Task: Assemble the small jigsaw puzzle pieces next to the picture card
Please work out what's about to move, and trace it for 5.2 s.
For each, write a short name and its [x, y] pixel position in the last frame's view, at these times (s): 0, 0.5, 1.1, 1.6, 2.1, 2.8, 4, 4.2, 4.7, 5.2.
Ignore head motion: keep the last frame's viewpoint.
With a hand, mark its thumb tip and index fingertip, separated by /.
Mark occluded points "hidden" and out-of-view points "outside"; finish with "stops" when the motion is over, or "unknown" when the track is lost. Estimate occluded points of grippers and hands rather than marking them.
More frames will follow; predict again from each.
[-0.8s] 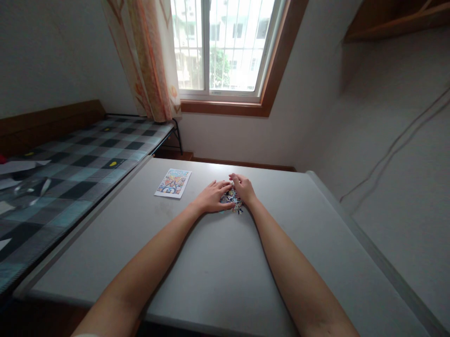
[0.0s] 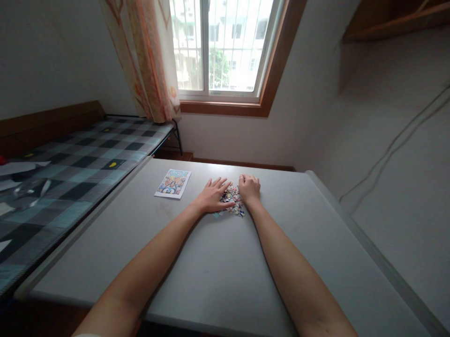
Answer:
pile of small jigsaw puzzle pieces: [233, 198] [230, 199] [227, 200] [231, 200] [232, 201] [233, 201] [222, 198] [222, 198] [223, 201] [235, 201]
left hand: [234, 205]/[233, 184] [234, 200]/[231, 181] [220, 184]/[223, 176] [234, 203]/[230, 182] [233, 202]/[230, 183] [232, 200]/[234, 188] [217, 170]/[221, 170] [216, 216]/[220, 185] [226, 217]/[226, 185] [241, 214]/[237, 185]
right hand: [240, 173]/[237, 177] [233, 171]/[225, 170] [228, 185]/[229, 186] [228, 190]/[226, 187] [227, 190]/[226, 189] [239, 181]/[238, 183] [221, 208]/[228, 184] [219, 199]/[223, 182] [220, 195]/[224, 183] [232, 190]/[233, 183]

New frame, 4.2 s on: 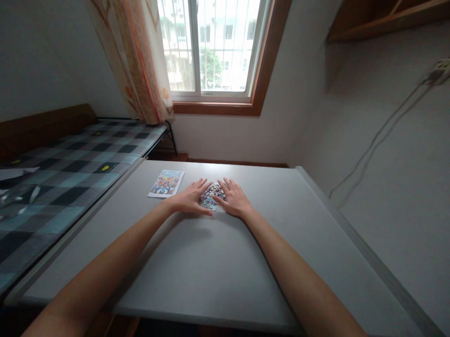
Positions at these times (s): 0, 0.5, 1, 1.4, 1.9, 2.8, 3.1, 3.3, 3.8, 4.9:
pile of small jigsaw puzzle pieces: [212, 195] [214, 198] [225, 197] [235, 191] [225, 194] stops
left hand: [210, 214]/[213, 183] [220, 214]/[220, 183] [235, 211]/[230, 183] [238, 197]/[234, 179] [217, 198]/[219, 195] [214, 193]/[214, 195] [205, 186]/[198, 196] [206, 187]/[198, 197] [207, 188]/[200, 198] [214, 194]/[212, 193]
right hand: [213, 197]/[217, 181] [214, 193]/[218, 182] [226, 188]/[227, 182] [241, 178]/[235, 179] [236, 181]/[231, 183] [247, 178]/[242, 182] [239, 185]/[237, 186] [231, 198]/[225, 195] [233, 202]/[227, 201] [241, 185]/[242, 186]

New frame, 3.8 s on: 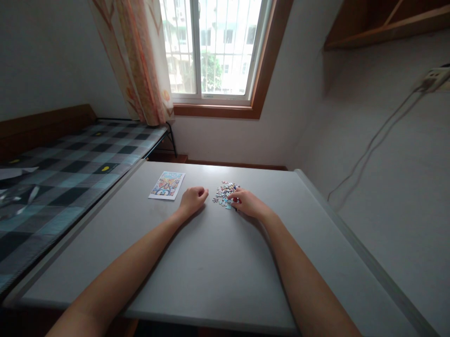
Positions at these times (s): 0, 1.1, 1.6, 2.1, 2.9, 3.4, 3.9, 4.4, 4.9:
left hand: [207, 190]/[200, 200] [214, 196]/[211, 195] [219, 199]/[221, 190] [218, 203]/[223, 189] [217, 195]/[219, 190] [217, 194]/[217, 192] [218, 195]/[217, 194] [214, 190]/[213, 190] [215, 191]/[213, 191]
right hand: [233, 204]/[227, 203] [241, 187]/[242, 188] [223, 189]/[221, 188] [221, 192]/[224, 186] [218, 195]/[219, 185] [219, 193]/[220, 189] [220, 192]/[220, 189] [221, 190]/[221, 187] [222, 190]/[221, 192]

